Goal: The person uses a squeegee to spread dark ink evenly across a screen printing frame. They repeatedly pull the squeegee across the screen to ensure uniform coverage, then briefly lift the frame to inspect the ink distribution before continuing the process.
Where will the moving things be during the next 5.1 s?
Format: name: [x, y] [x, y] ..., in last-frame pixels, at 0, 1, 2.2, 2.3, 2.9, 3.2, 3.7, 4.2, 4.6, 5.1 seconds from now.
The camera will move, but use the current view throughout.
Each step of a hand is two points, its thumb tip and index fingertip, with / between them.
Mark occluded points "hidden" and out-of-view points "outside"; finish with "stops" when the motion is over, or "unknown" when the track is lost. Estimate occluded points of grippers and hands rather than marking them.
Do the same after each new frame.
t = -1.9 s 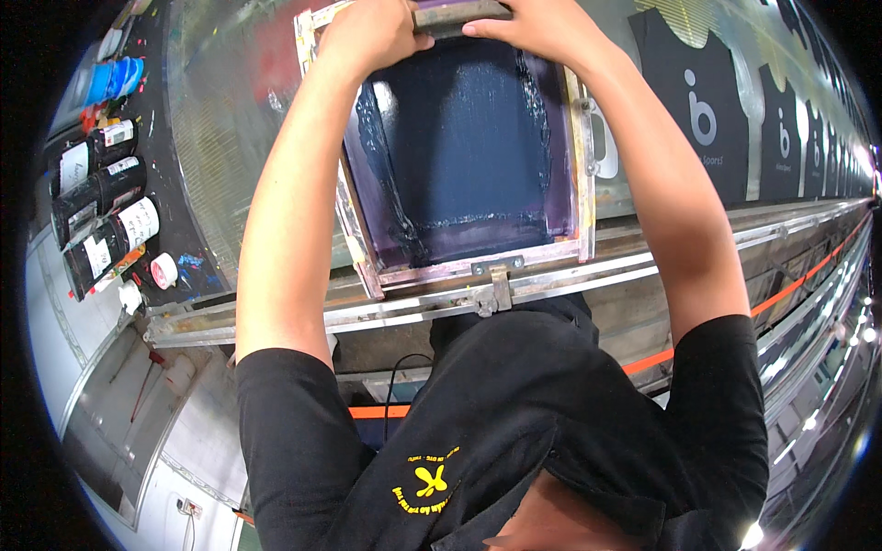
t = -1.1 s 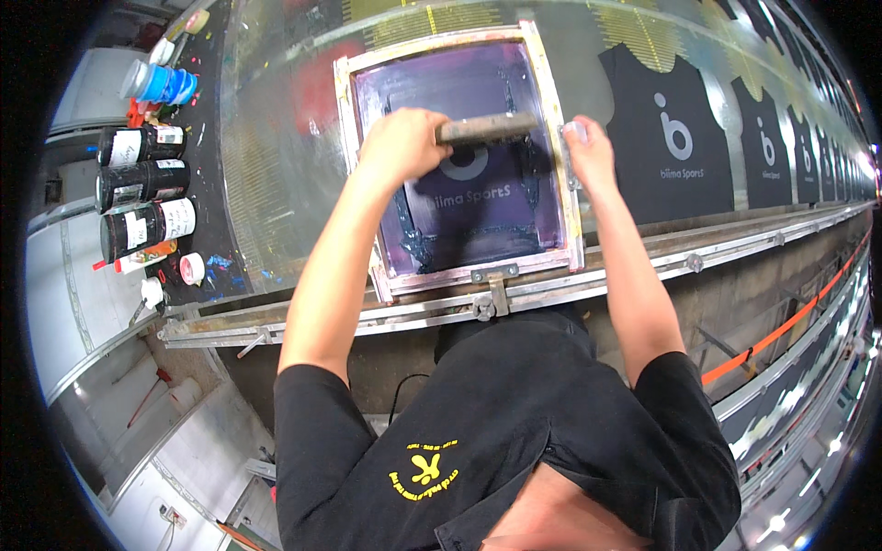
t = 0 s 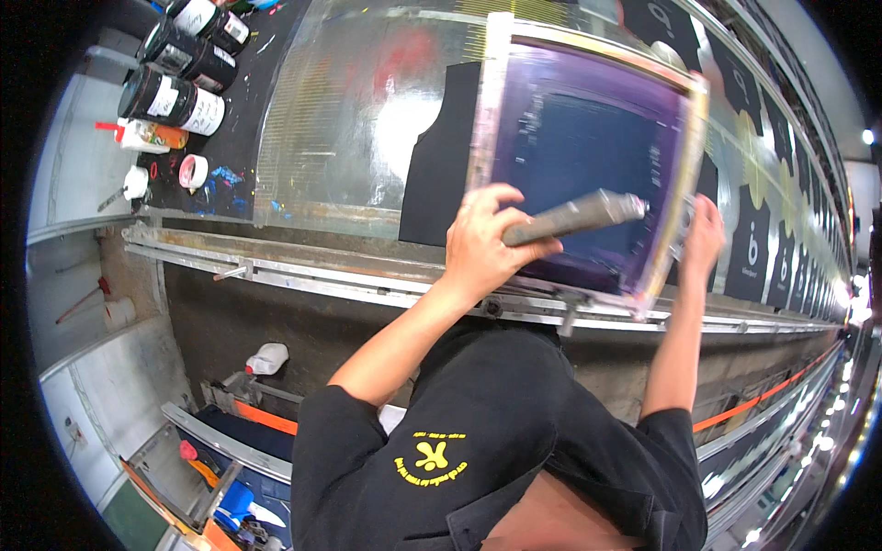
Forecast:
ink-stained wooden squeegee: [568, 220] [726, 444] [611, 545] [619, 541] [635, 550] [621, 543] outside outside outside outside
purple mesh screen printing frame: [586, 168] [682, 540] [548, 550] [558, 547] outside outside outside outside stops
left hand: [550, 245]/[524, 219] [758, 455]/[755, 419] [627, 548]/[608, 545] [633, 545]/[614, 542] outside/[634, 545] [617, 544]/[626, 537] outside outside outside [588, 545]/[586, 546]
right hand: [699, 201]/[699, 200] outside outside outside outside outside outside outside outside outside

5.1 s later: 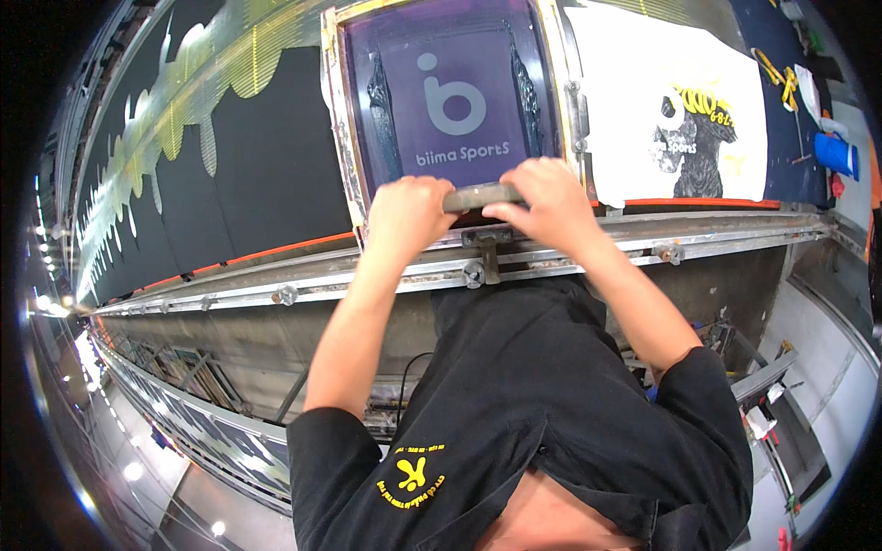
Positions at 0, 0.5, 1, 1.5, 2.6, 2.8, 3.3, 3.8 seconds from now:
ink-stained wooden squeegee: [477, 200] [451, 27] [473, 205] [350, 231] [253, 95] [264, 134] [270, 185] [265, 161]
purple mesh screen printing frame: [455, 110] [455, 110] [448, 110] [303, 158] [242, 179] stops
left hand: [454, 210]/[446, 191] [432, 50]/[421, 31] [442, 229]/[461, 194] [328, 252]/[332, 220] [249, 115]/[245, 101] [256, 151]/[254, 137] [258, 202]/[256, 189] [241, 186]/[248, 159]
right hand: [506, 197]/[514, 178] [582, 86]/[586, 80] [584, 74]/[588, 66] [449, 76]/[454, 63] [261, 100]/[273, 77] [276, 139]/[281, 122] [344, 131]/[361, 119] [362, 110]/[375, 90]

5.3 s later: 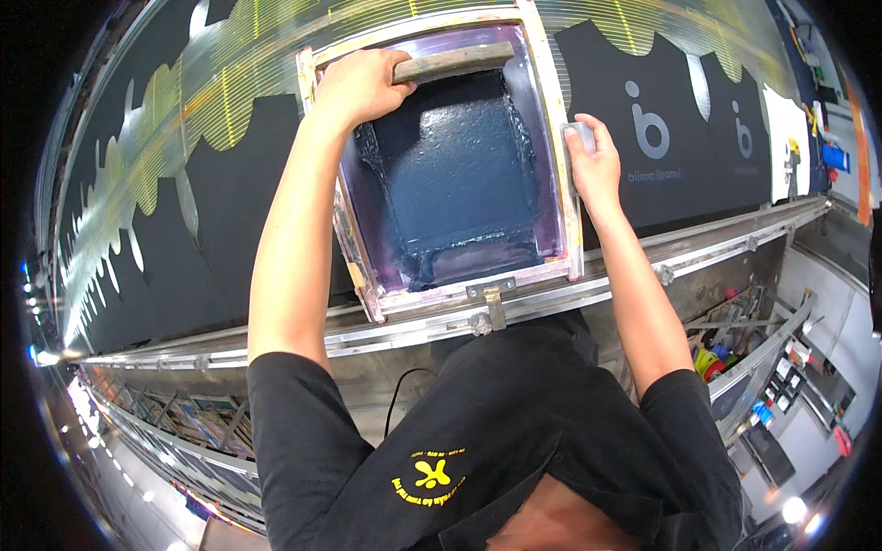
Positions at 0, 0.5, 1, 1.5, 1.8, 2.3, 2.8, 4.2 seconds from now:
ink-stained wooden squeegee: [438, 65] [452, 119] [475, 171] [457, 131] [471, 260] [309, 292] [248, 204] [242, 176]
purple mesh screen printing frame: [444, 160] [444, 160] [444, 160] [444, 160] [440, 162] [271, 211] [256, 223] [256, 223]
left hand: [413, 86]/[405, 68] [428, 139]/[422, 120] [451, 197]/[442, 173] [411, 158]/[429, 126] [438, 286]/[456, 253] [294, 320]/[295, 283] [228, 226]/[232, 198] [228, 206]/[229, 181]
right hand: [568, 130]/[580, 118] [483, 128]/[490, 106] [575, 132]/[587, 119] [574, 114]/[574, 105] [582, 102]/[581, 91] [387, 149]/[395, 134] [359, 171]/[373, 155] [367, 153]/[383, 142]

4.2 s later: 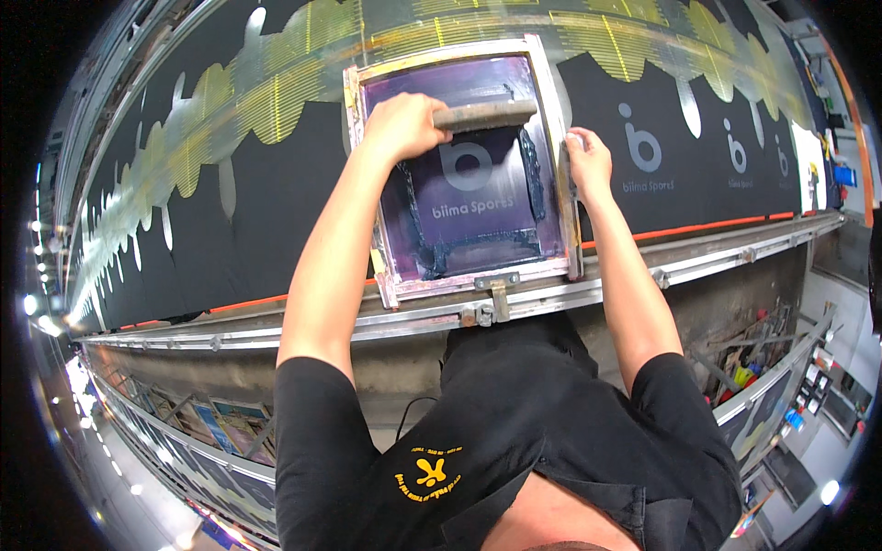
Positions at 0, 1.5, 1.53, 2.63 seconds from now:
ink-stained wooden squeegee: [471, 117] [297, 235] [294, 223] [311, 285]
purple mesh screen printing frame: [463, 169] [307, 205] [306, 206] [295, 212]
left hand: [445, 140]/[444, 120] [273, 258]/[281, 234] [271, 243]/[278, 220] [296, 299]/[302, 275]
right hand: [565, 135]/[570, 131] [379, 178]/[391, 170] [379, 178]/[391, 170] [341, 293]/[324, 276]

